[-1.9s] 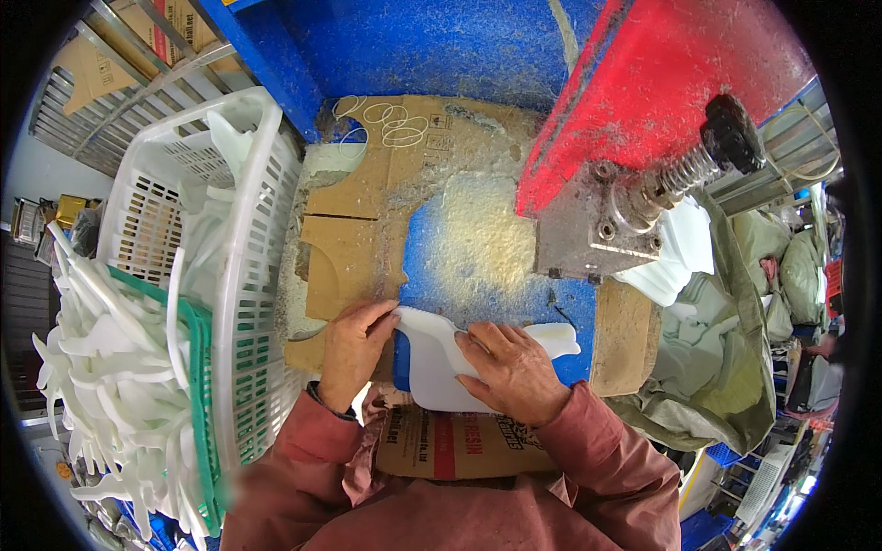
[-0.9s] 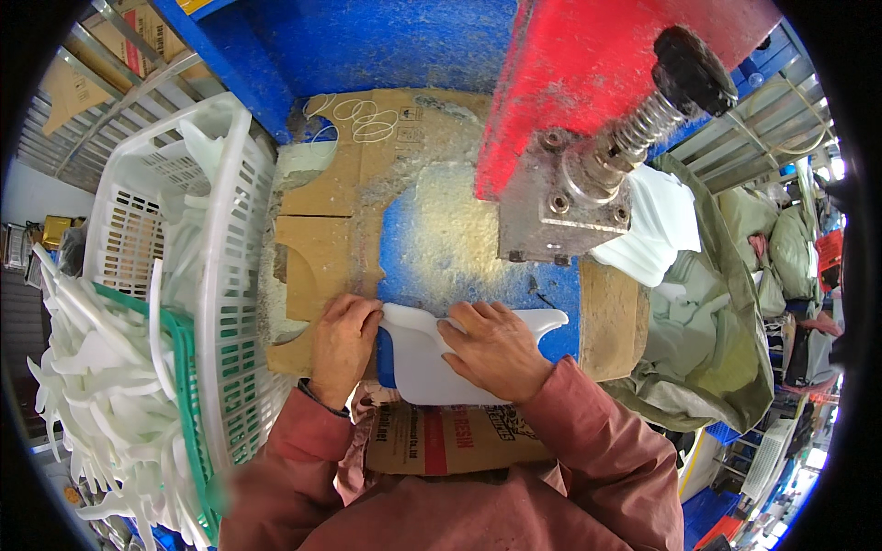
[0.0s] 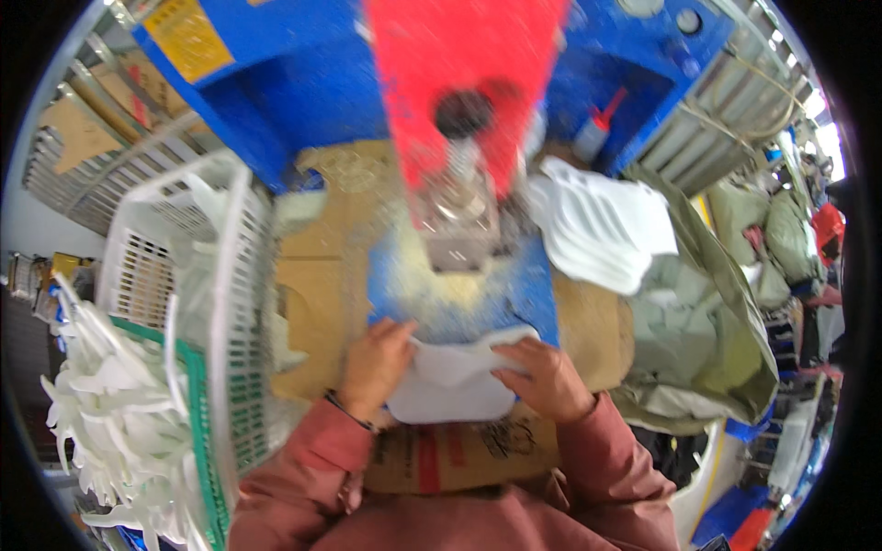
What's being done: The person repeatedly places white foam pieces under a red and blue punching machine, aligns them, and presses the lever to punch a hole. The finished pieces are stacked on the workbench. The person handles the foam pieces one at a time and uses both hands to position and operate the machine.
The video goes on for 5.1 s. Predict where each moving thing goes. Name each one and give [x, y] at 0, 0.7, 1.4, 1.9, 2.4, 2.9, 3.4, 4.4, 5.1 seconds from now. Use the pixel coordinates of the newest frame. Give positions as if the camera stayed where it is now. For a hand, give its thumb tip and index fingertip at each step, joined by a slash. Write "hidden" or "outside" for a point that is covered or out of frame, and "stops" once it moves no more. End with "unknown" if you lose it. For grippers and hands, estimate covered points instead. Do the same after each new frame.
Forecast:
white foam piece with padded edge: [455, 377] [465, 378] [423, 368] [425, 367] [420, 367] [434, 366] [485, 371] [463, 379] [449, 451]
left hand: [409, 350]/[412, 328] [445, 369]/[444, 342] [479, 372]/[485, 349] [483, 368]/[487, 346] [482, 371]/[488, 347] [486, 367]/[491, 350] [486, 350]/[491, 333] [473, 338]/[477, 313] [428, 466]/[436, 427]
right hand: [497, 376]/[494, 354] [512, 345]/[510, 333] [514, 343]/[514, 332] [527, 345]/[529, 339] [528, 337]/[530, 333] [525, 337]/[537, 331] [532, 324]/[540, 326] [505, 369]/[497, 354] [517, 461]/[499, 446]

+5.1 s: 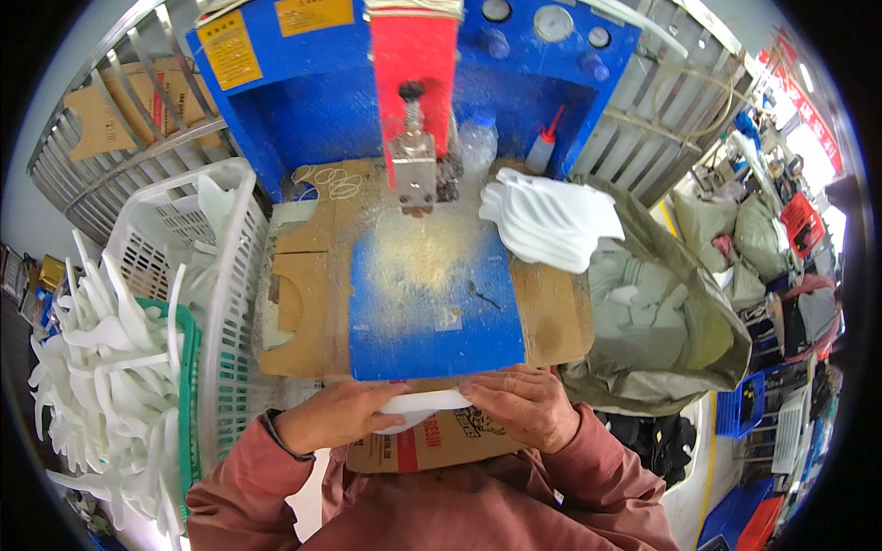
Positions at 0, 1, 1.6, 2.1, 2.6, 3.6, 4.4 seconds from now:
white foam piece with padded edge: [422, 405] [363, 383] [93, 244] [142, 209] hidden hidden hidden
white winged foam sheet: [565, 211] [565, 211] [565, 211] [565, 211] [563, 208] [422, 296] [347, 321]
left hand: [403, 428]/[410, 391] [301, 419]/[301, 385] [77, 306]/[69, 283] [100, 244]/[96, 218] [128, 253]/[119, 212] [407, 341]/[406, 317] [300, 353]/[289, 304]
right hand: [486, 410]/[466, 385] [519, 383]/[508, 366] [502, 372]/[493, 357] [533, 340]/[524, 323] [572, 246]/[577, 216] [479, 366]/[470, 331] [414, 283]/[405, 273]

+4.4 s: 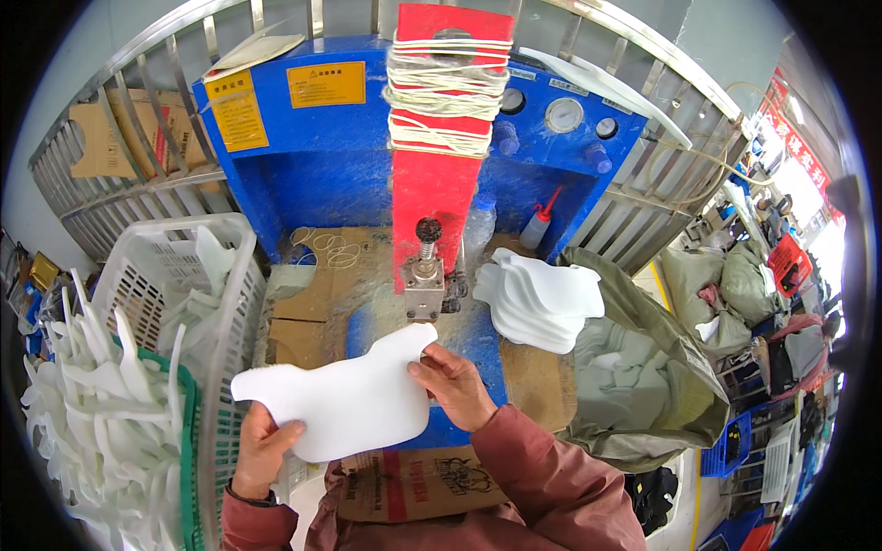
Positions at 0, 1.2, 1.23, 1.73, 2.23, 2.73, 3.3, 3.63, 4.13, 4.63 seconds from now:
white winged foam sheet: [347, 399] [400, 359] [402, 359] [417, 343] [408, 350] [425, 364] [445, 369] [429, 363] [446, 364] [471, 376]
left hand: [302, 426]/[291, 378] [346, 375]/[343, 339] [348, 374]/[345, 338] [365, 355]/[366, 325] [358, 359]/[357, 331] [367, 376]/[367, 338] [391, 377]/[390, 343] [376, 370]/[372, 336] [391, 373]/[391, 339] [418, 384]/[420, 347]
right hand: [411, 368]/[402, 356] [466, 334]/[460, 319] [468, 333]/[462, 318] [487, 314]/[480, 304] [480, 321]/[473, 317] [497, 340]/[488, 323] [520, 349]/[511, 334] [497, 336]/[487, 326] [518, 341]/[509, 325] [543, 360]/[535, 346]

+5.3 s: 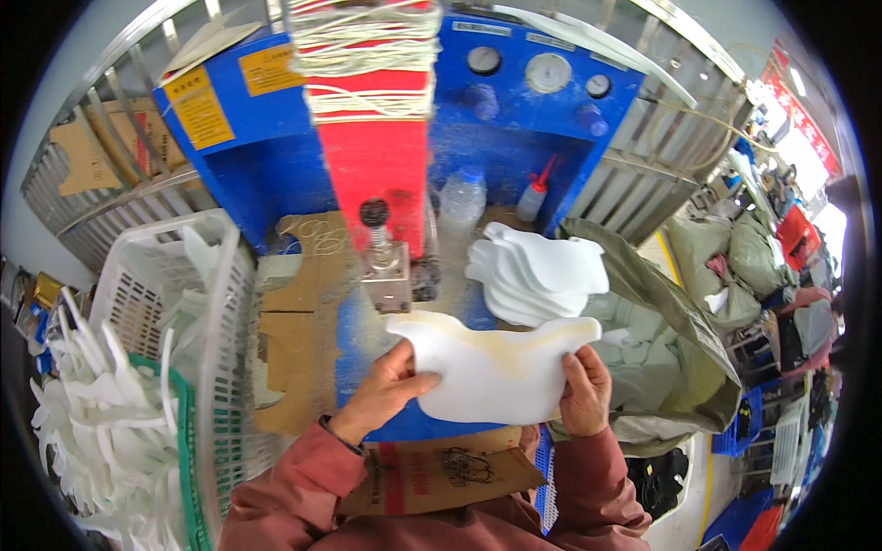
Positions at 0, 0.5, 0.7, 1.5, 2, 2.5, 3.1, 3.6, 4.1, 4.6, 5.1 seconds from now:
white winged foam sheet: [493, 373] [422, 379] [414, 397] [427, 414] [416, 415] [407, 422] [405, 424] [409, 417] stops
narrow curved foam strip: hidden hidden hidden hidden [124, 360] [126, 373] [51, 392] [379, 421] [408, 452] [405, 441] [398, 425]
left hand: [435, 380]/[439, 343] [367, 392]/[364, 352] [357, 413]/[356, 380] [312, 453]/[299, 421] [135, 374]/[102, 340] [113, 391]/[107, 371] [56, 427]/[37, 402] [389, 474]/[402, 458] [379, 449]/[395, 422] [346, 425]/[348, 393] [336, 423]/[334, 411]
right hand: [566, 357]/[559, 339] [499, 353]/[490, 346] [480, 374]/[480, 378] [495, 383]/[504, 393] [470, 406]/[470, 402] [462, 420]/[459, 411] [454, 427]/[446, 418] [410, 477]/[402, 422] [437, 469]/[409, 435] [426, 470]/[412, 421] [418, 448]/[403, 411]

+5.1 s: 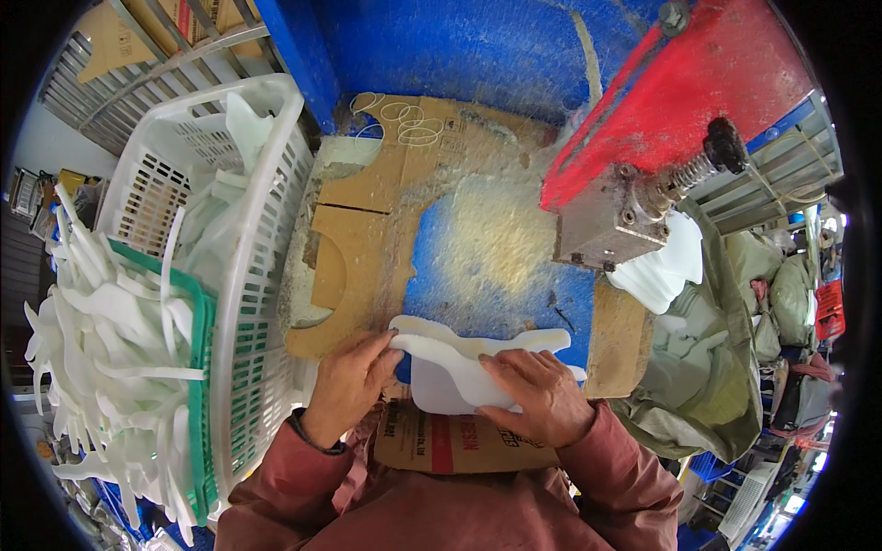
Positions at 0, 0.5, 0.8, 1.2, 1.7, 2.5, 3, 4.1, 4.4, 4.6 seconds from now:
white winged foam sheet: [466, 369] [454, 372] [454, 371] [454, 371] [449, 371] [480, 375] [483, 377] [438, 361] stops
narrow curved foam strip: [471, 376] [465, 358] [463, 357] [463, 354] [460, 353] [483, 360] [483, 356] [454, 348] stops
left hand: [395, 360]/[392, 343] [394, 330]/[388, 317] [392, 331]/[387, 321] [390, 331]/[386, 321] [384, 331]/[383, 315] [462, 354]/[471, 331] [466, 360]/[470, 339] [501, 371]/[510, 347] stops
right hand: [489, 408]/[486, 364] [475, 387]/[474, 343] [470, 386]/[470, 346] [472, 380]/[470, 344] [468, 372]/[467, 344] [530, 369]/[527, 356] [529, 344]/[531, 335] [551, 346]/[552, 336] stops

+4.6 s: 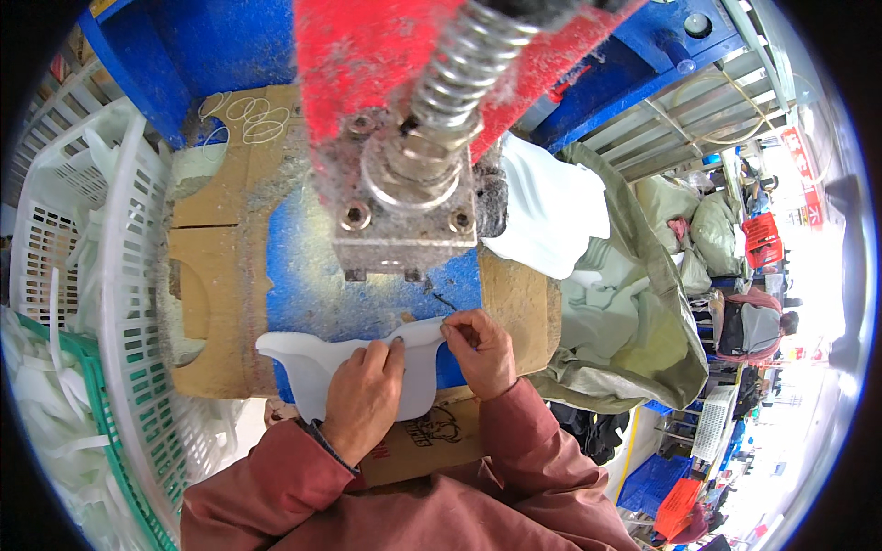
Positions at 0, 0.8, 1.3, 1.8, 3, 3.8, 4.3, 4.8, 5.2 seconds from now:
white winged foam sheet: [325, 372] [328, 374] [370, 351] [400, 347] [107, 259] hidden hidden hidden hidden
narrow curved foam strip: [336, 354] [339, 356] [369, 333] [363, 313] [124, 235] hidden hidden hidden hidden
left hand: [391, 373]/[397, 343] [394, 372]/[398, 342] [415, 354]/[415, 329] [402, 328]/[403, 299] [77, 311]/[71, 269] unknown
right hand: [444, 329]/[447, 325] [448, 323]/[453, 320] [465, 308]/[475, 306] [444, 301]/[447, 293] [507, 281]/[508, 250] [491, 213]/[509, 186] [501, 198]/[507, 182] [523, 215]/[530, 194] [531, 218]/[534, 195]

